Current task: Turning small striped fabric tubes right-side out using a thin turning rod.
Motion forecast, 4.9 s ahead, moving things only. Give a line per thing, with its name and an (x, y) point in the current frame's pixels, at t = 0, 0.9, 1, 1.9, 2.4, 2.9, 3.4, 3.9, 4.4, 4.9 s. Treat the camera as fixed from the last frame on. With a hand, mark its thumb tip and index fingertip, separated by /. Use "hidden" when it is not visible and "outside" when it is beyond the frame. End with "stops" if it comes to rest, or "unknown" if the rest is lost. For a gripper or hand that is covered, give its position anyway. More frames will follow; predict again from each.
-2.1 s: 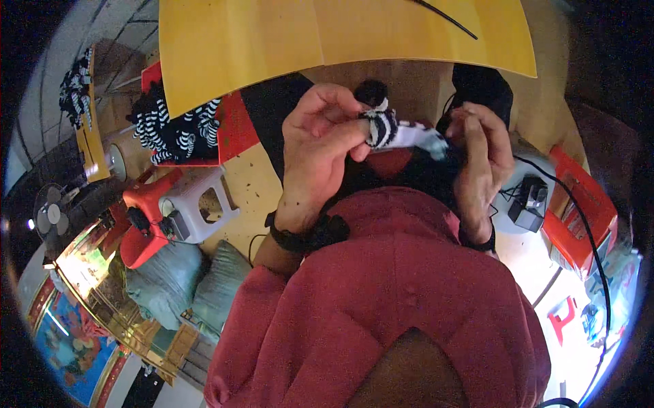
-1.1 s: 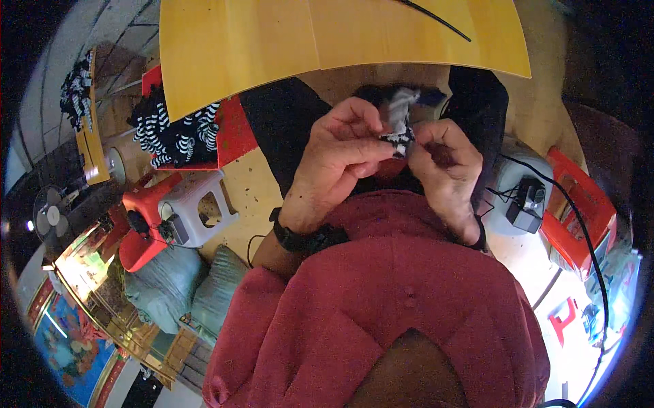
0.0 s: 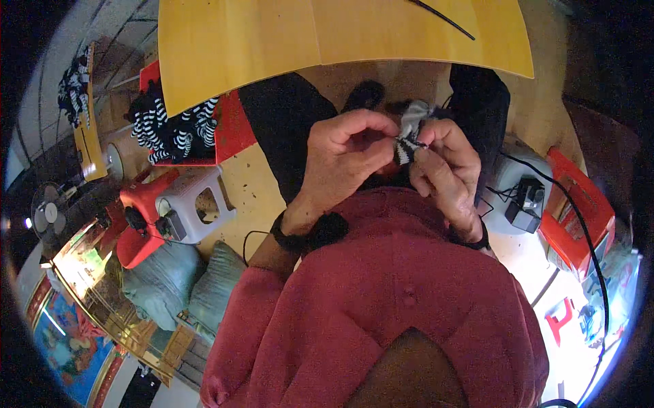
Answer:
left hand: (391, 142)/(393, 130) (387, 136)/(376, 119) (384, 136)/(375, 120) (402, 138)/(400, 126) (391, 130)/(388, 121) (389, 143)/(385, 125) (395, 133)/(394, 123) (384, 123)/(377, 113) (395, 134)/(393, 114) (392, 133)/(393, 120)
right hand: (418, 152)/(419, 143) (424, 141)/(425, 131) (421, 146)/(421, 137) (435, 130)/(432, 129) (419, 130)/(422, 125) (426, 121)/(422, 122) (435, 122)/(430, 124) (426, 118)/(427, 117) (435, 122)/(433, 122) (422, 125)/(423, 122)

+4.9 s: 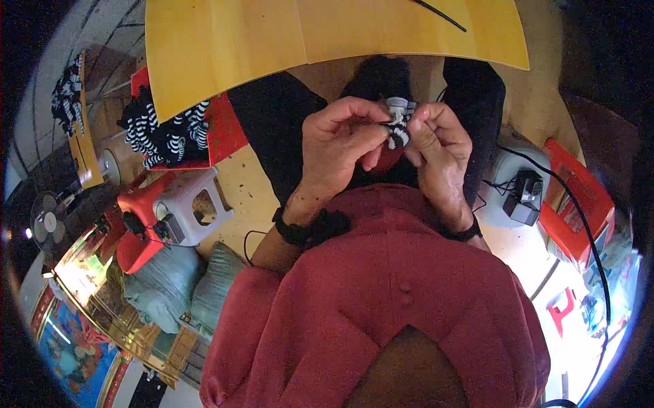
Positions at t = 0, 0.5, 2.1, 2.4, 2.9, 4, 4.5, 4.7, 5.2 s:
black-and-white striped fabric tube with black end: (398, 118) (409, 116) (407, 141) (402, 133) (400, 129) (397, 131) (403, 131) (400, 130) (404, 135)
left hand: (383, 130)/(384, 117) (393, 132)/(393, 120) (398, 158)/(396, 139) (395, 145)/(388, 136) (385, 123)/(382, 122) (385, 112)/(385, 114) (381, 115)/(386, 118) (385, 114)/(387, 118) (391, 120)/(391, 119)
right hand: (414, 121)/(415, 118) (427, 106)/(429, 104) (420, 141)/(426, 134) (415, 139)/(418, 129) (417, 130)/(419, 125) (425, 125)/(421, 122) (414, 113)/(410, 112) (418, 118)/(417, 115) (423, 130)/(423, 125)

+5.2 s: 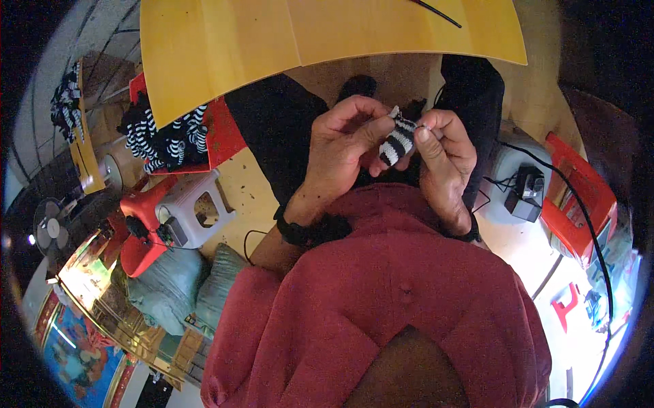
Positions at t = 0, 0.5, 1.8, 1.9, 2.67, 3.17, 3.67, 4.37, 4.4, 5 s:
black-and-white striped fabric tube with black end: (400, 135) (399, 141) (411, 153) (413, 155) (411, 143) (397, 146) (392, 147) (396, 147) (394, 145) (395, 153)
left hand: (387, 121)/(386, 119) (386, 127)/(384, 121) (388, 150)/(395, 137) (389, 153)/(395, 140) (385, 134)/(389, 123) (383, 141)/(377, 130) (372, 137)/(369, 114) (384, 127)/(378, 121) (380, 124)/(374, 118) (390, 135)/(382, 123)
right hand: (419, 129)/(419, 124) (416, 136)/(418, 130) (430, 150)/(436, 139) (431, 149)/(436, 139) (427, 132)/(429, 126) (425, 143)/(421, 134) (410, 156)/(414, 143) (422, 143)/(422, 138) (420, 147)/(421, 140) (414, 159)/(419, 146)

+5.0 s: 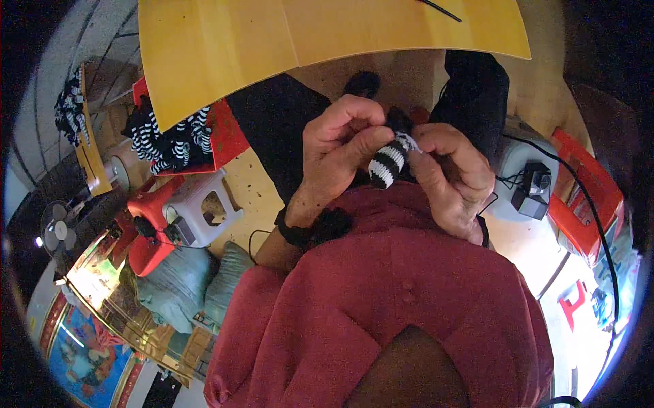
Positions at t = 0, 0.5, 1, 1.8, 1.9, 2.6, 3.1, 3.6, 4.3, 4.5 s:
black-and-white striped fabric tube with black end: (392, 153) (390, 145) (390, 146) (390, 148) (387, 145) (400, 140) (390, 128) (375, 116) (411, 112) (411, 108)
left hand: (387, 135)/(378, 123) (379, 129)/(378, 114) (371, 134)/(370, 116) (376, 128)/(376, 115) (379, 123)/(376, 108) (378, 126)/(376, 110) (373, 106)/(372, 95) (364, 96)/(369, 82) (382, 117)/(382, 106) (383, 119)/(374, 102)
right hand: (413, 158)/(418, 145) (414, 143)/(420, 133) (415, 148)/(413, 133) (419, 152)/(424, 143) (420, 158)/(424, 148) (430, 132)/(429, 125) (414, 141)/(415, 134) (416, 131)/(411, 111) (416, 117)/(410, 99) (412, 122)/(407, 107)

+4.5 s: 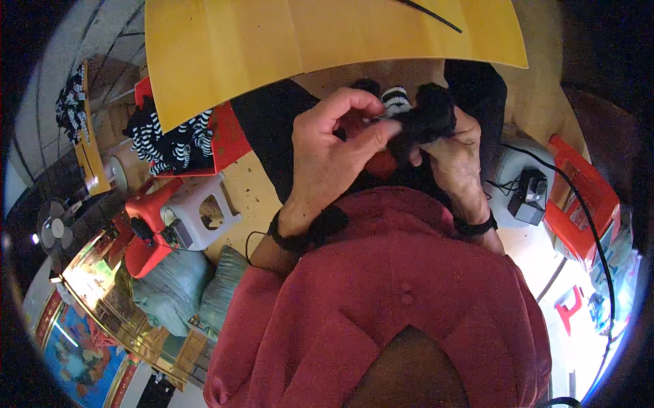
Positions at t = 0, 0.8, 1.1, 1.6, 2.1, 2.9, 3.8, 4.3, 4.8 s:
black-and-white striped fabric tube with black end: (413, 116) (400, 118) (388, 107) (382, 125) (385, 120) (390, 131) (401, 108) (335, 87) (272, 72)
thin black turning rod: (427, 12) (427, 12) (427, 12) (427, 12) (427, 12) (427, 12) (427, 12) (427, 12) outside
left hand: (386, 126)/(378, 110) (385, 137)/(387, 129) (381, 125)/(372, 100) (375, 132)/(366, 113) (369, 121)/(363, 110) (375, 141)/(383, 119) (349, 113)/(353, 93) (298, 62)/(333, 57) (243, 56)/(265, 50)
right hand: (413, 129)/(409, 115) (405, 124)/(410, 113) (398, 118)/(407, 111) (400, 144)/(410, 136) (405, 138)/(411, 130) (407, 139)/(407, 115) (408, 119)/(409, 85) (383, 79)/(376, 56) (419, 7)/(421, 3)

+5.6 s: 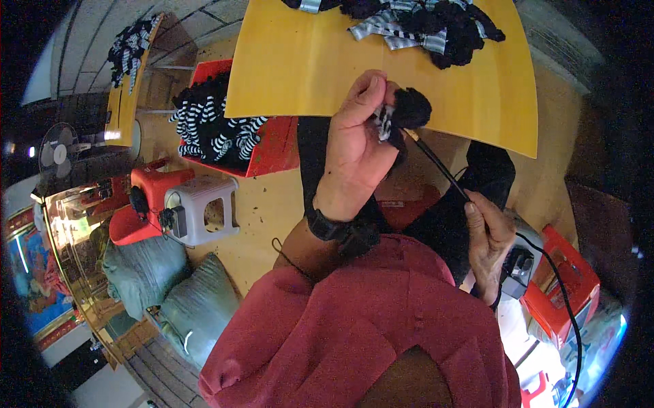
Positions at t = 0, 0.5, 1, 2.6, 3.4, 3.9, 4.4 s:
black-and-white striped fabric tube with black end: (401, 112) (412, 161) (431, 138) (417, 132) (427, 135) (429, 143) (440, 150)
thin black turning rod: (437, 163) (442, 205) hidden hidden hidden hidden hidden
left hand: (361, 76)/(379, 81) (406, 99)/(419, 113) (483, 189)/(478, 176) (430, 113)/(440, 151) (453, 136)/(473, 142) (412, 87)/(446, 94) (467, 180)/(476, 190)
right hand: (470, 208)/(471, 198) (449, 230)/(450, 221) (449, 225)/(447, 220) (446, 218)/(439, 216) (450, 213)/(450, 200) (456, 215)/(464, 189) (459, 212)/(461, 181)

